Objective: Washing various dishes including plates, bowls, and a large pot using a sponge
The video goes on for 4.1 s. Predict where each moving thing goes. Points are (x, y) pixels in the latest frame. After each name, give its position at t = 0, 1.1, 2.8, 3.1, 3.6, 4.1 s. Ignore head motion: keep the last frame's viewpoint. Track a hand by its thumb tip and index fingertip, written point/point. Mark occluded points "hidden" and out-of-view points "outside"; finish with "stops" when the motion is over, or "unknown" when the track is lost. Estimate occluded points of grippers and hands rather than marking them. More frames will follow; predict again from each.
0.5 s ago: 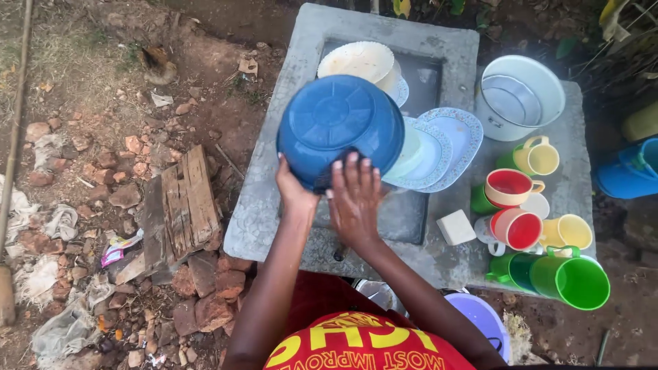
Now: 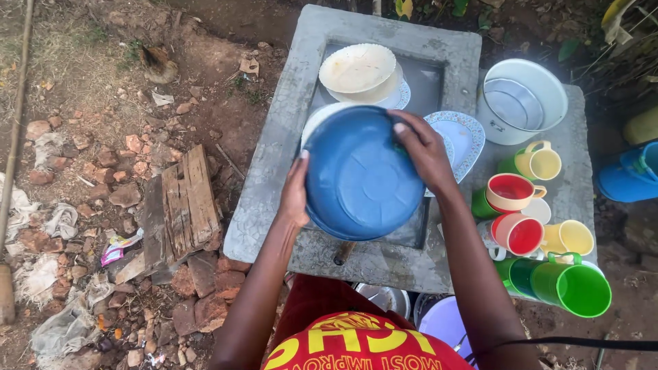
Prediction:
blue plastic bowl: (364, 173) (332, 162) (306, 160) (363, 167) (335, 156) (449, 97)
dark green sponge: (397, 129) (399, 172) (399, 203) (331, 159) (403, 142) (491, 122)
left hand: (306, 155)/(314, 149) (337, 140)/(332, 125) (286, 185)/(261, 146) (329, 183)/(304, 141) (284, 149)/(270, 136) (317, 230)/(310, 215)
right hand: (391, 130)/(385, 112) (397, 161)/(396, 161) (400, 196)/(393, 193) (344, 159)/(331, 144) (354, 181)/(355, 161) (469, 106)/(477, 101)

